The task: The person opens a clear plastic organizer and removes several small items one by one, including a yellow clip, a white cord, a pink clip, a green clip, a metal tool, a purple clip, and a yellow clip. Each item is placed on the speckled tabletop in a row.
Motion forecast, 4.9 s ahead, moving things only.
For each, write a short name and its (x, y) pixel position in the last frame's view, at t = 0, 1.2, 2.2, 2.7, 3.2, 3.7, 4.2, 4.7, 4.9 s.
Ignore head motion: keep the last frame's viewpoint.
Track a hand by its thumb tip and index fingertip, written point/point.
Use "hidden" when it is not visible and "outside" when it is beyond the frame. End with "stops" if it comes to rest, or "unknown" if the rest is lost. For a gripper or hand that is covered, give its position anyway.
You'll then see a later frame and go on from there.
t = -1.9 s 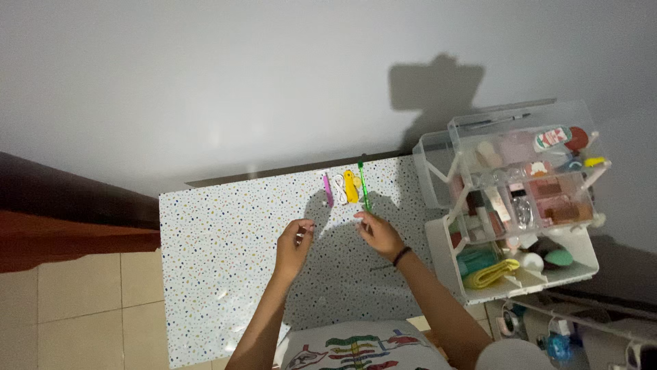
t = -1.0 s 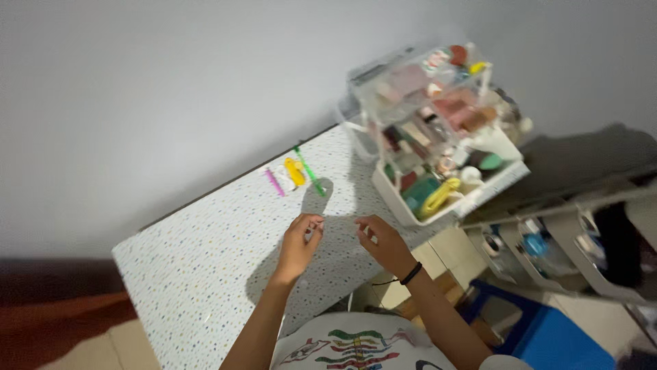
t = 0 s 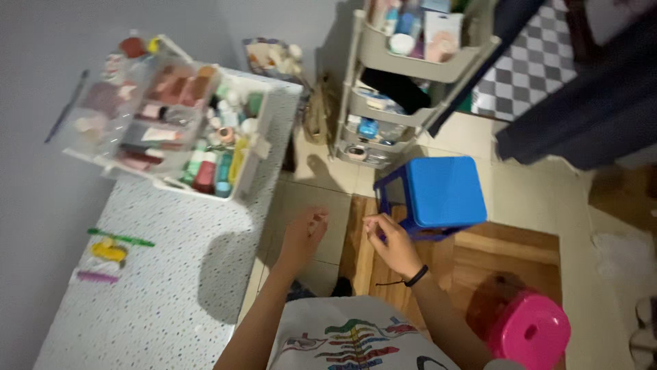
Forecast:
slim silver metal tool: (73, 100) (73, 100) (73, 100) (73, 100) (73, 100) (73, 100) (73, 100) (106, 110) (106, 106)
left hand: (325, 221)/(325, 211) (371, 126)/(372, 120) (263, 96)/(259, 91) (223, 117)/(218, 117) (203, 149)/(193, 149) (162, 149)/(154, 148) (123, 141)/(112, 139) (116, 144)/(105, 142) (115, 146)/(105, 144)
right hand: (368, 231)/(366, 220) (401, 136)/(402, 127) (284, 90)/(278, 85) (229, 86)/(219, 81) (201, 104)/(187, 102) (158, 100)/(146, 99) (119, 100)/(112, 100) (127, 113)/(127, 111) (126, 111)/(127, 108)

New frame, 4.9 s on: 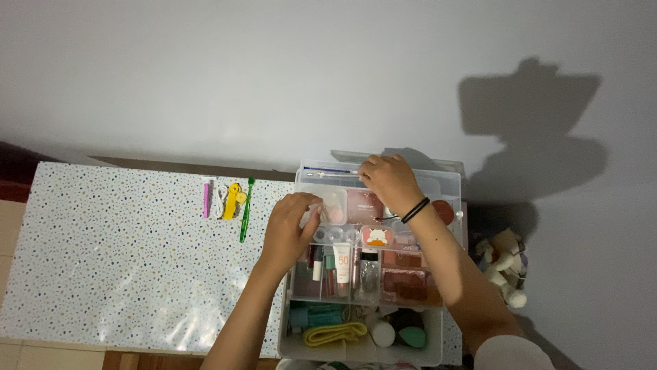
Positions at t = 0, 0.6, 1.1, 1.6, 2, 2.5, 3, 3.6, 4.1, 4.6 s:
slim silver metal tool: (357, 173) (351, 178) (360, 217) (355, 272) (322, 326) outside outside outside outside outside
left hand: (319, 210)/(317, 200) (318, 220)/(318, 210) (322, 234)/(321, 225) (318, 279)/(314, 268) (300, 333)/(294, 322) outside outside outside outside outside
right hand: (361, 178)/(364, 176) (372, 186)/(380, 179) (376, 226)/(383, 219) (369, 264)/(376, 254) (342, 296)/(345, 285) outside/(293, 364) outside outside outside outside

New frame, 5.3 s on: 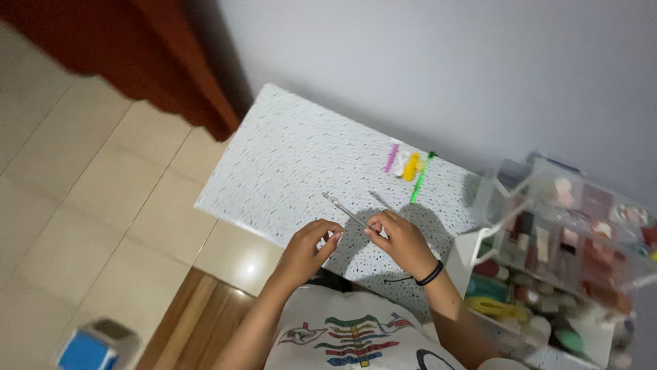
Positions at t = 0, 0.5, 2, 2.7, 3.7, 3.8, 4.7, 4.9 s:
slim silver metal tool: (349, 213) (383, 198) (426, 175) stops
left hand: (337, 238)/(340, 230) (371, 212)/(377, 206) (388, 177)/(386, 176) (384, 177)/(385, 175) (405, 210)/(410, 205) (408, 221)/(414, 216) outside outside
right hand: (366, 233)/(372, 226) (393, 224)/(400, 221) (420, 186)/(423, 190) (401, 188)/(404, 188) (428, 235)/(434, 231) (430, 250)/(435, 244) outside outside

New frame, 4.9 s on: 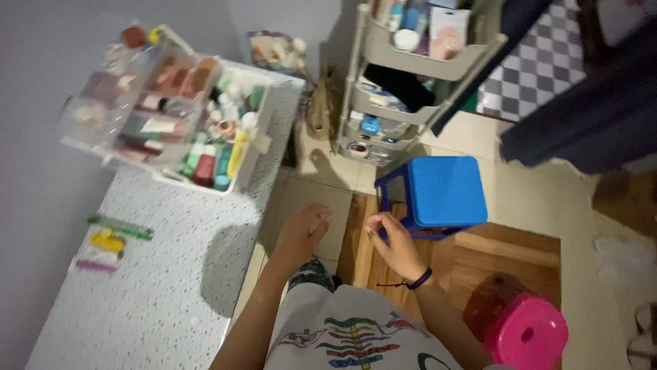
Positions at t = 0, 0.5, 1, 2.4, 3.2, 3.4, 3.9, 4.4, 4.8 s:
left hand: (327, 222)/(327, 212) (369, 177)/(371, 170) (361, 125)/(362, 121) (230, 90)/(226, 88) (189, 134)/(186, 135) (168, 132)/(165, 131) (120, 121)/(113, 117) (91, 116)/(83, 114) (89, 121)/(81, 119)
right hand: (367, 229)/(370, 224) (402, 193)/(405, 185) (383, 136)/(387, 130) (240, 80)/(235, 74) (192, 103)/(181, 100) (178, 105)/(169, 102) (125, 95)/(118, 90) (99, 106)/(106, 106) (101, 109)/(102, 107)

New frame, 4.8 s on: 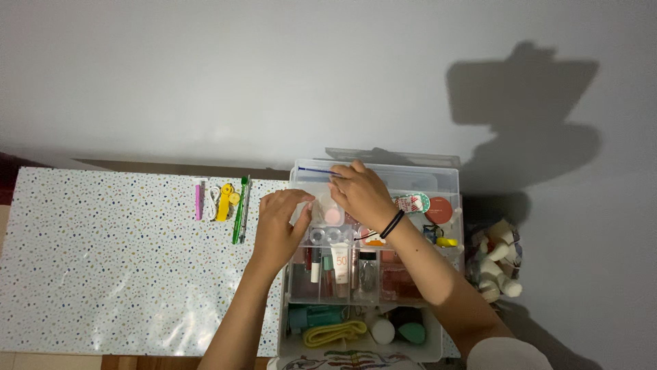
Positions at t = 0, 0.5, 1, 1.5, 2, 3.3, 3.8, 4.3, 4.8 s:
thin blue-purple stick tool: (321, 171) (328, 173) (334, 226) (343, 265) (329, 314) outside outside outside outside
left hand: (310, 207)/(310, 199) (308, 209)/(307, 199) (326, 228)/(324, 210) (326, 262)/(327, 252) (316, 312)/(313, 305) outside outside outside outside
right hand: (330, 189)/(334, 181) (342, 192)/(345, 182) (353, 246)/(349, 228) (367, 269)/(368, 249) (355, 294)/(352, 285) outside outside outside outside

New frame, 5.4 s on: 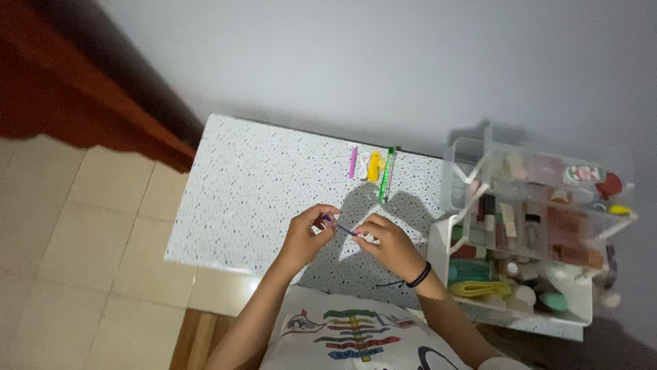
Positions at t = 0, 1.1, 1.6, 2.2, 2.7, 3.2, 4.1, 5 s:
thin blue-purple stick tool: (340, 227) (361, 157) (359, 158) (357, 160) (357, 160) (357, 160) (357, 160) hidden
left hand: (333, 228)/(337, 213) (332, 182)/(332, 175) (329, 183)/(329, 176) (321, 183)/(323, 180) (342, 194)/(344, 188) (383, 247)/(387, 241) outside outside
right hand: (355, 241)/(357, 234) (357, 171)/(362, 173) (356, 168)/(359, 170) (356, 203)/(357, 200) (383, 215)/(383, 206) (405, 273)/(407, 265) outside outside

